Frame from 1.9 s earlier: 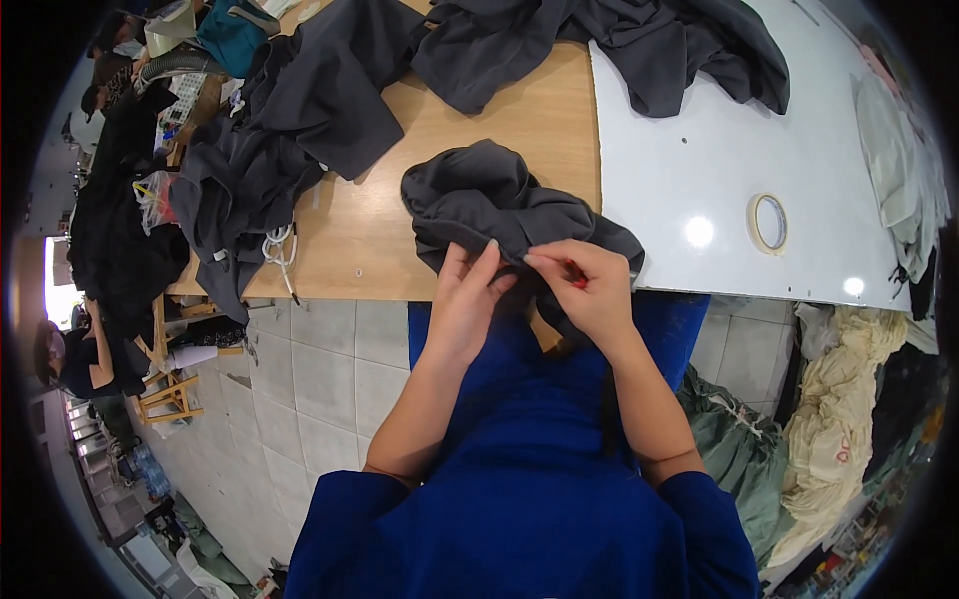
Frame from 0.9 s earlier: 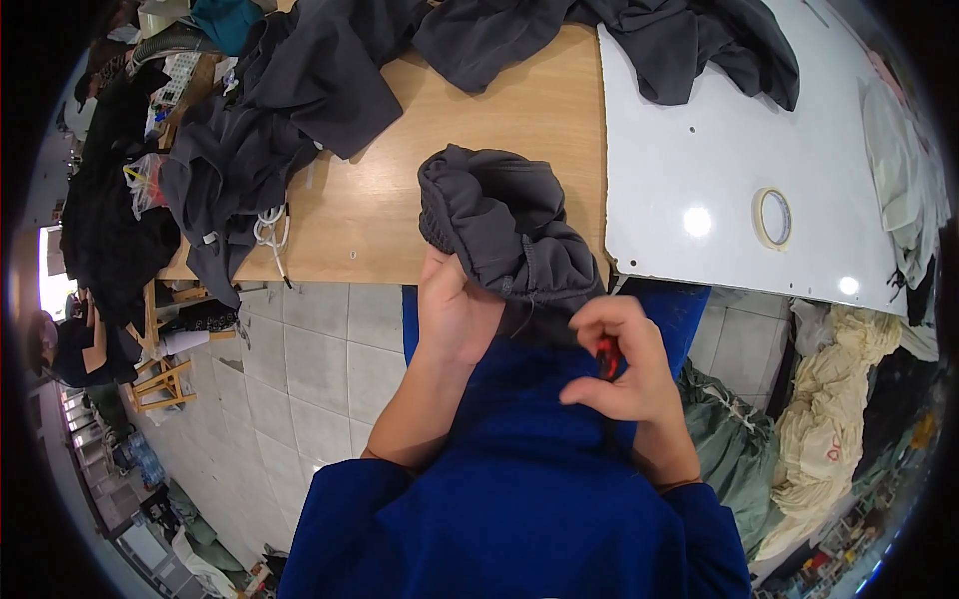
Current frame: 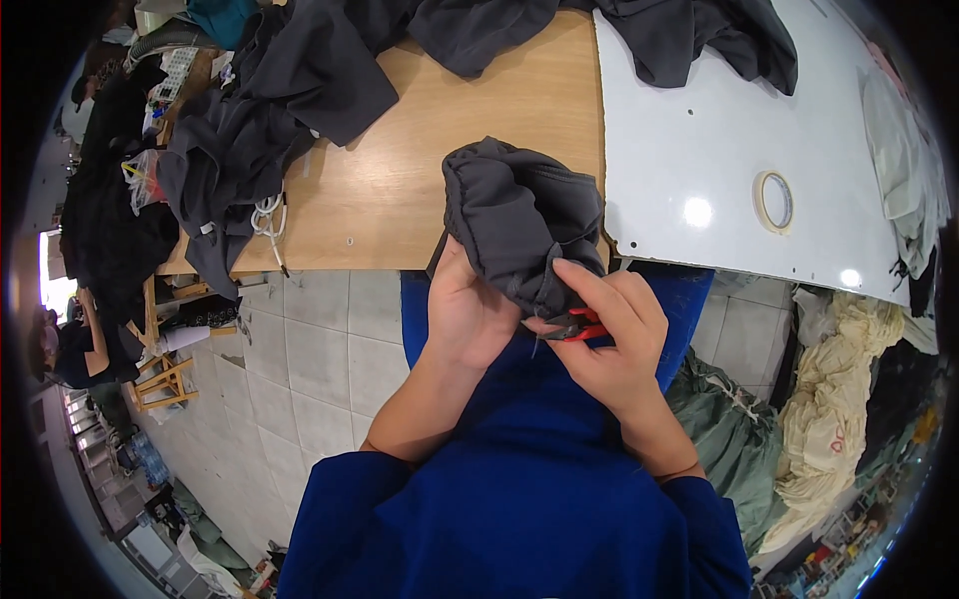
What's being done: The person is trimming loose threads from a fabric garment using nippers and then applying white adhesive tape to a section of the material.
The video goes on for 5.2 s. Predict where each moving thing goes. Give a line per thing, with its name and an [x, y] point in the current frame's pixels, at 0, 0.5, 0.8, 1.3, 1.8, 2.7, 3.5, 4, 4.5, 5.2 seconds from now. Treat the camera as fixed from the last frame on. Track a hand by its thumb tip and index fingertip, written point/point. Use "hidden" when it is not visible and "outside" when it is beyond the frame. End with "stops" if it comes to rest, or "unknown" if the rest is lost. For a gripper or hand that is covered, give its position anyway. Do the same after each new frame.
dark gray garment: [520, 225] [521, 228] [521, 225] [533, 226] [535, 230] [537, 243] [531, 239] [530, 238] [533, 235] [543, 235]
red thread nippers: [578, 326] [588, 344] [600, 308] [600, 393] [653, 345] [639, 296] [618, 362] [657, 335] [627, 308] [599, 319]
left hand: [484, 236]/[496, 195] [466, 227]/[503, 190] [477, 239]/[502, 200] [482, 264]/[516, 213] [453, 260]/[521, 201] [504, 282]/[542, 254] [536, 305]/[551, 283] [512, 299]/[525, 232] [513, 297]/[527, 218] [532, 306]/[557, 242]
right hand: [545, 325]/[562, 267] [544, 322]/[565, 274] [560, 272]/[570, 269] [556, 335]/[578, 318] [599, 303]/[608, 271] [585, 279]/[581, 280] [553, 330]/[573, 293] [622, 379]/[661, 294] [611, 328]/[633, 281] [584, 342]/[604, 290]

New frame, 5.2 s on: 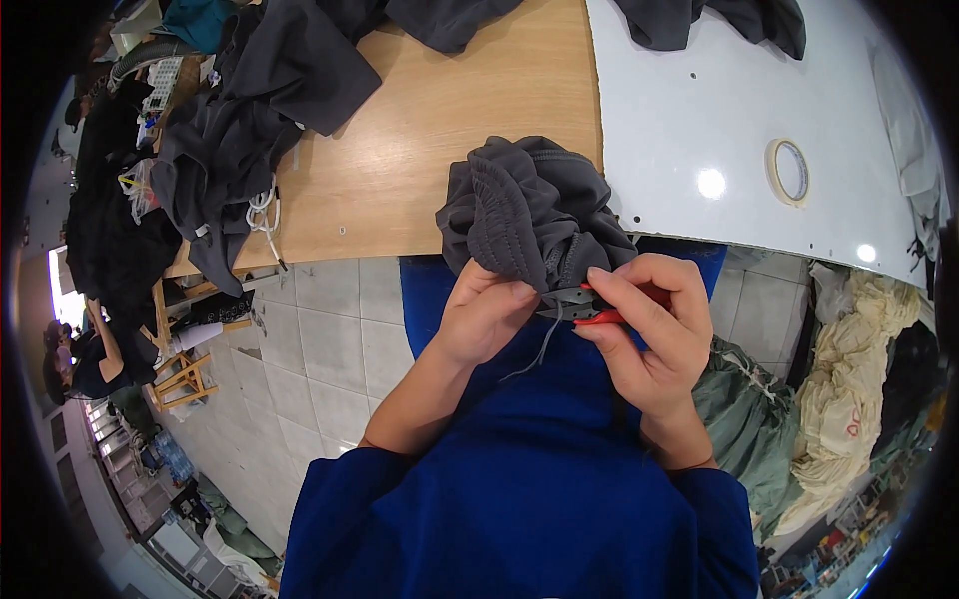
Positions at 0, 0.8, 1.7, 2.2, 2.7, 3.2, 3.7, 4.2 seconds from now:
dark gray garment: [532, 214] [533, 204] [526, 206] [522, 208] [524, 205] [456, 223] [450, 227] [451, 232]
red thread nippers: [593, 305] [652, 321] [621, 240] [619, 234] [715, 213] [624, 195] [596, 185] [689, 193]
left hand: [523, 291]/[547, 221] [485, 256]/[552, 206] unknown
right hand: [579, 330]/[597, 274] [628, 331]/[646, 286] [598, 255]/[623, 215] [601, 252]/[622, 212] [712, 226]/[710, 189] [632, 203]/[605, 199] [571, 187]/[562, 187] [658, 178]/[644, 186]

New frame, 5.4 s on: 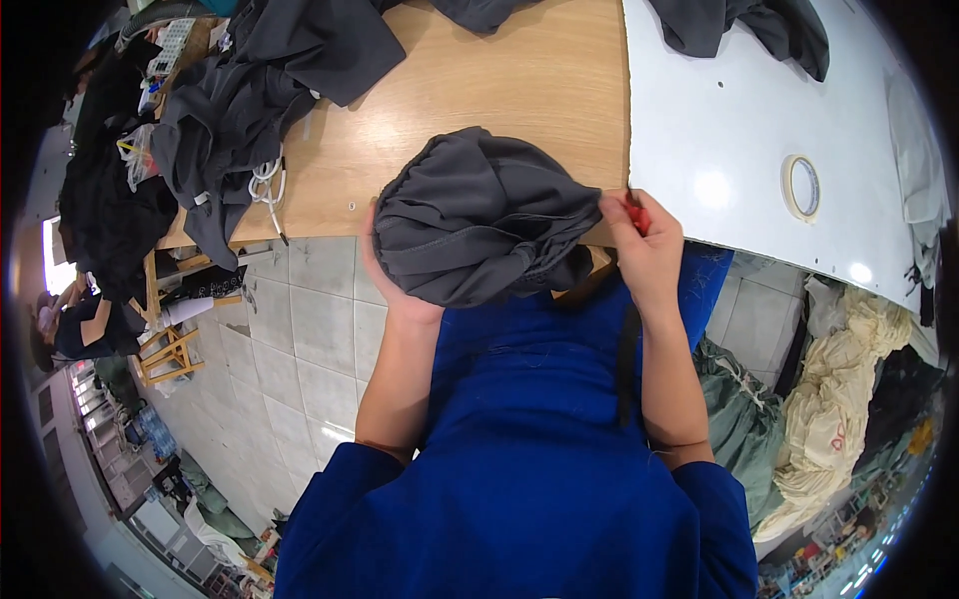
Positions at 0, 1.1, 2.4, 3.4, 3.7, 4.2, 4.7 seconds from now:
dark gray garment: [482, 217] [577, 82] [535, 158] [536, 165] [524, 172] [541, 209] [559, 215]
red thread nippers: [637, 214] [699, 92] stops
left hand: [365, 213]/[411, 175] [485, 108]/[546, 25] [410, 169]/[425, 132] [484, 92]/[469, 53] [505, 148]/[496, 127] [545, 208]/[556, 106] [562, 181]/[561, 137]

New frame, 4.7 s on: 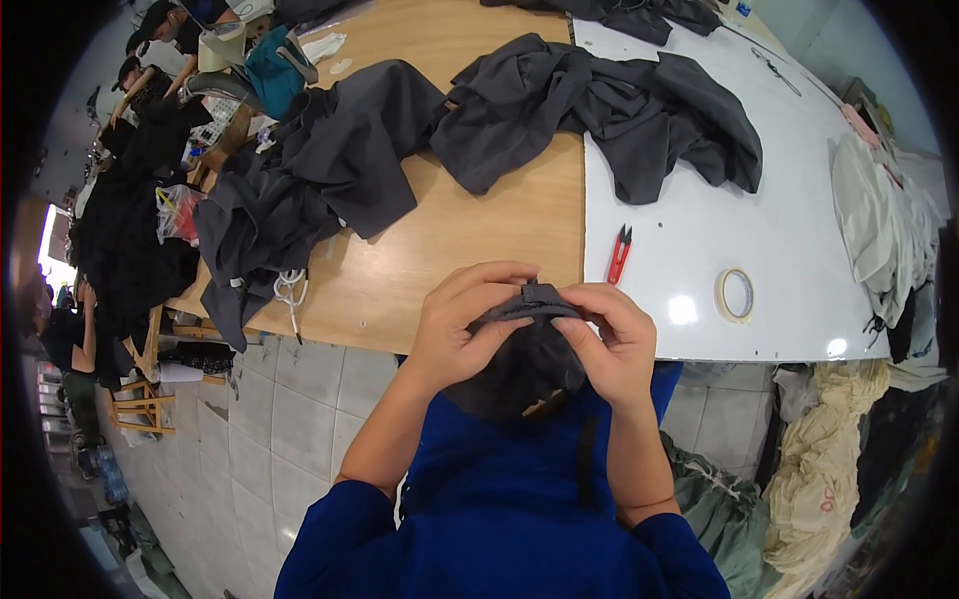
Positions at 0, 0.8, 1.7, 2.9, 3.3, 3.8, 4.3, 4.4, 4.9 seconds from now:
dark gray garment: [524, 344] [545, 289] [545, 318] [541, 332] [545, 339] [468, 168] [340, 194] [347, 198] [504, 378]
roll of white tape: [734, 294] [734, 294] [734, 294] [734, 294] [734, 294] [734, 294] [731, 296] [729, 296] [629, 254]
left hand: [526, 322]/[526, 293] [546, 292]/[540, 262] [522, 284]/[508, 274] [567, 334]/[563, 280] [566, 314]/[567, 280] [415, 73]/[445, 64] [253, 102]/[299, 82] [263, 107]/[313, 93] [454, 291]/[522, 265]
right hand: [556, 325]/[561, 291] [557, 304]/[591, 229] [572, 296]/[597, 296] [590, 255]/[576, 240] [602, 253]/[589, 243] [578, 271]/[589, 208] [718, 303]/[732, 293] [718, 303]/[727, 296] [691, 267]/[663, 258]

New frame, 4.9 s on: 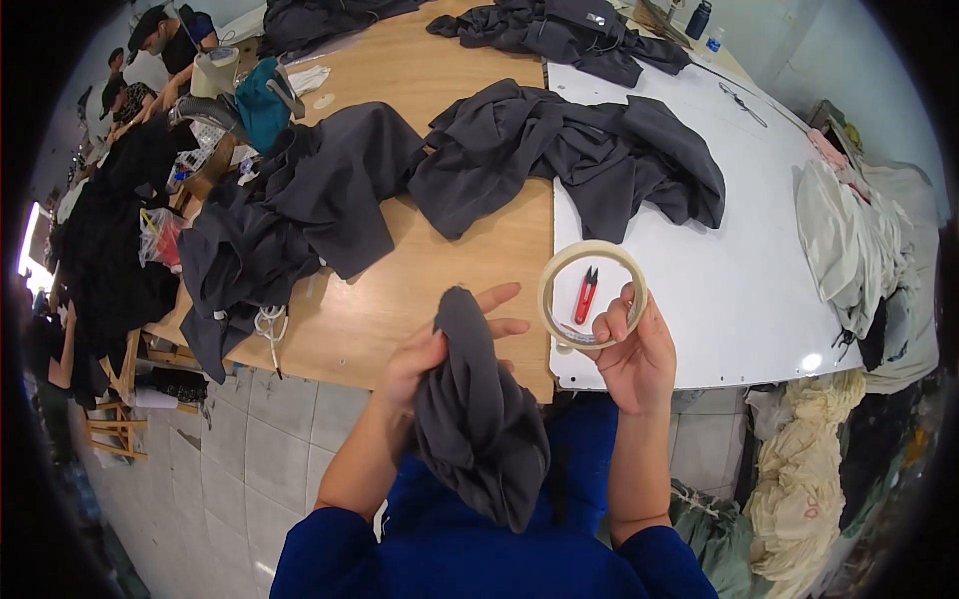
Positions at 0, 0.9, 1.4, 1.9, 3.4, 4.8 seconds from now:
dark gray garment: [479, 412] [515, 386] [503, 409] [499, 413] [506, 412] [518, 435]
roll of white tape: [593, 295] [594, 298] [566, 311] [571, 322] [559, 346] [574, 305]
left hand: [433, 332]/[494, 308] [526, 311]/[529, 279] [527, 317]/[532, 288] [532, 324]/[528, 288] [529, 328]/[530, 299] [536, 429]/[554, 409]
right hand: [652, 304]/[625, 297] [603, 316]/[619, 275] [556, 323]/[602, 282] [558, 332]/[608, 288] [534, 345]/[547, 332] [601, 327]/[574, 337]

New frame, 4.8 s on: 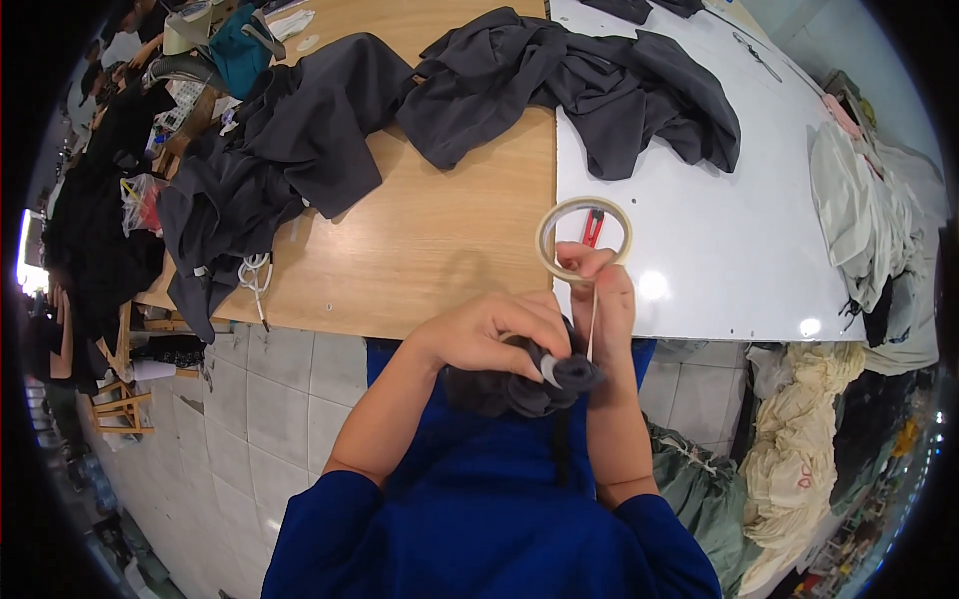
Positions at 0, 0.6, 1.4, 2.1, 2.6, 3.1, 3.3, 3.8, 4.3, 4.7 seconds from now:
dark gray garment: [518, 386] [525, 417] [526, 434] [473, 415] [521, 372] [505, 335] [488, 318] [496, 320] [491, 330] [492, 332]
roll of white tape: [583, 240] [626, 288] [501, 308] [492, 475] [544, 495] [502, 399] [501, 356] [552, 348] [655, 302] [656, 290]
left hand: [538, 380]/[559, 358] [562, 410]/[572, 393] [560, 431]/[562, 405] [557, 388]/[565, 378] [531, 380]/[539, 346] [510, 336]/[514, 304] [492, 298]/[484, 258] [492, 286]/[484, 239] [492, 290]/[484, 251] [492, 286]/[485, 258]
right hand: [612, 267]/[581, 277] [557, 375]/[551, 315] [570, 312]/[544, 343] [522, 472]/[515, 453] [545, 509]/[548, 483] [544, 427]/[532, 419] [565, 400]/[535, 388] [536, 329]/[549, 315] [599, 327]/[577, 309] [607, 314]/[577, 293]

